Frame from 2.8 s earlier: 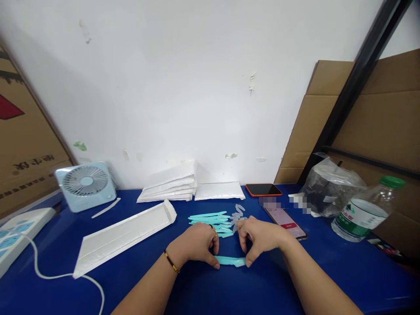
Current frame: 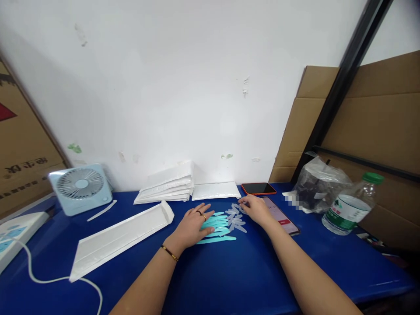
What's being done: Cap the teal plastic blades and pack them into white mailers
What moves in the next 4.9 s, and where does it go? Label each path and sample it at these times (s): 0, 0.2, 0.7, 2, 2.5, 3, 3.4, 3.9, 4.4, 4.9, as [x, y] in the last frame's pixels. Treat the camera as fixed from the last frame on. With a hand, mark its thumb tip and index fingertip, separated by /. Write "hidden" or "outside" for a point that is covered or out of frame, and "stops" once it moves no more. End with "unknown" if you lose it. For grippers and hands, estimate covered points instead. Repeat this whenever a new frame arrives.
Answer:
bunch of teal plastic blades: [213, 227] [216, 232] [212, 242] stops
left hand: [213, 230]/[216, 213] [218, 239]/[222, 225] [215, 228]/[216, 227] [213, 219]/[214, 215] [209, 226]/[210, 227] [209, 226]/[209, 227] [205, 224]/[207, 226] [204, 222]/[207, 225] [207, 219]/[211, 219] [202, 216]/[205, 212]
right hand: [242, 205]/[239, 204] [238, 206]/[235, 206] [240, 203]/[239, 204] [227, 212]/[224, 215] [234, 211]/[233, 211] [235, 216]/[229, 216] [237, 219]/[231, 219] [232, 219]/[227, 220] [228, 214]/[224, 214] [231, 212]/[232, 213]

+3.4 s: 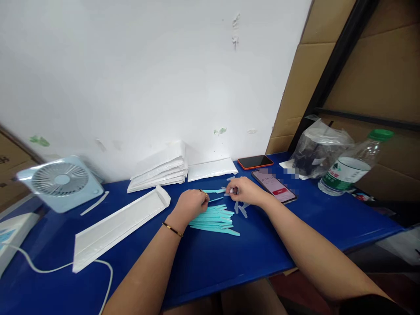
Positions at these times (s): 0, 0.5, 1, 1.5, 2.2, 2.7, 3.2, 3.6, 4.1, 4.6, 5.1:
left hand: [202, 204]/[205, 205] [200, 203]/[205, 204] [204, 199]/[208, 198] [199, 197]/[202, 193] [203, 199]/[202, 203] [204, 199]/[206, 196] [201, 204]/[201, 210] [201, 200]/[201, 204] [198, 193]/[198, 197] [204, 196]/[204, 196] [204, 206]/[201, 207]
right hand: [234, 195]/[228, 195] [229, 196]/[224, 197] [224, 192]/[220, 192] [228, 189]/[229, 190] [228, 194]/[227, 194] [227, 190]/[221, 191] [235, 195]/[233, 196] [234, 193]/[232, 195] [228, 189]/[229, 191] [228, 194]/[225, 196] [232, 204]/[231, 204]

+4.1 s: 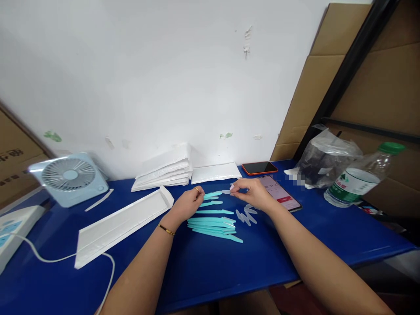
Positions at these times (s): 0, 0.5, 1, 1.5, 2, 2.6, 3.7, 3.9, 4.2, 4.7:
left hand: [202, 196]/[202, 200] [208, 199]/[208, 198] [207, 209]/[204, 210] [207, 208]/[204, 208] [214, 218]/[211, 218] [211, 210]/[208, 213] [211, 207]/[208, 209] [209, 205]/[208, 206] [209, 214]/[208, 213] [207, 208]/[205, 210]
right hand: [233, 193]/[233, 195] [233, 199]/[229, 200] [236, 209]/[235, 209] [230, 205]/[227, 207] [247, 222]/[241, 220] [240, 216]/[239, 214] [232, 206]/[232, 206] [233, 203]/[231, 203] [254, 214]/[249, 211] [254, 208]/[243, 207]

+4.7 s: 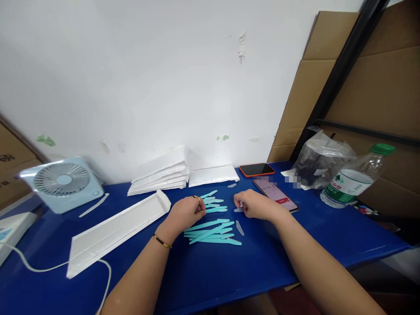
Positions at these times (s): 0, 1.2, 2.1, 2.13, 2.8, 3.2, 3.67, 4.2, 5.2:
left hand: [204, 211]/[202, 213] [202, 210]/[202, 212] [209, 222]/[206, 222] [209, 222]/[206, 222] [207, 214]/[206, 217] [211, 211]/[208, 214] [213, 215]/[209, 214] [208, 211]/[205, 213] [209, 229]/[207, 224]
right hand: [252, 210]/[241, 209] [236, 204]/[229, 204] [240, 231]/[233, 219] [240, 229]/[234, 218] [233, 214]/[228, 208] [230, 210]/[226, 205] [250, 194]/[252, 197] [238, 204]/[236, 205] [246, 195]/[248, 195]

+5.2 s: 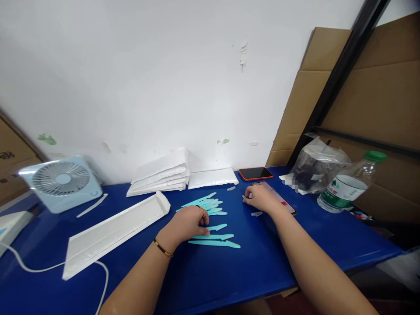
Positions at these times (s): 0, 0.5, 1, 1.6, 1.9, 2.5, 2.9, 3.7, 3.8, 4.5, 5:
teal plastic blade: [215, 242] [215, 242] [215, 242] [215, 242] [215, 242] [215, 242] [215, 242] [215, 242] [215, 242] [216, 229] [214, 224]
teal plastic blade: [212, 236] [212, 236] [212, 236] [212, 227] [214, 235] [210, 222] [210, 223] hidden hidden hidden hidden
teal plastic blade: [210, 228] [210, 220] [212, 214] hidden hidden hidden hidden hidden hidden hidden hidden
clear plastic blade cap: [231, 188] [231, 188] [231, 188] [231, 188] [231, 188] [231, 189] [233, 210] [232, 209] [234, 209] [228, 229] hidden
left hand: [208, 231]/[206, 226] [201, 221]/[204, 224] [206, 214]/[207, 217] [206, 228]/[208, 229] [211, 233]/[209, 229] [204, 222]/[207, 225] [202, 223]/[206, 225] [209, 218]/[213, 211] [212, 222]/[214, 213] [212, 230]/[210, 232] [210, 234]/[202, 198]
right hand: [245, 198]/[247, 198] [234, 213]/[233, 213] [225, 212]/[222, 212] [248, 217]/[248, 216] [238, 219]/[238, 220] [236, 193]/[234, 193] [238, 210]/[238, 212] [231, 207]/[228, 207] [235, 204]/[232, 205] [233, 231]/[233, 229] [230, 232]/[220, 197]

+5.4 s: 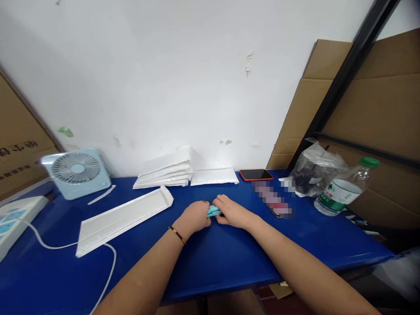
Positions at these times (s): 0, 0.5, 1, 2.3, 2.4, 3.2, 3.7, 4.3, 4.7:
white bubble mailer: [125, 219] [125, 219] [125, 219] [134, 216] [160, 227] [193, 225] [190, 226] [191, 225] [193, 226]
bunch of teal plastic blades: [213, 211] [213, 202] [231, 229] [228, 216] [225, 218] [222, 216] [230, 213] [225, 224] hidden
left hand: [207, 219]/[207, 213] [223, 201]/[220, 196] [219, 212]/[219, 213] [143, 227]/[138, 199] [160, 238]/[165, 205] [204, 233]/[211, 206] [206, 233]/[207, 204] [163, 214]/[157, 206] [161, 215]/[155, 206]
right hand: [218, 216]/[215, 211] [200, 185]/[202, 185] [225, 228]/[219, 226] [229, 235]/[235, 232] [233, 225]/[234, 223] [232, 221]/[218, 206] [227, 210]/[222, 192] [236, 196]/[228, 193] [237, 217]/[227, 207]

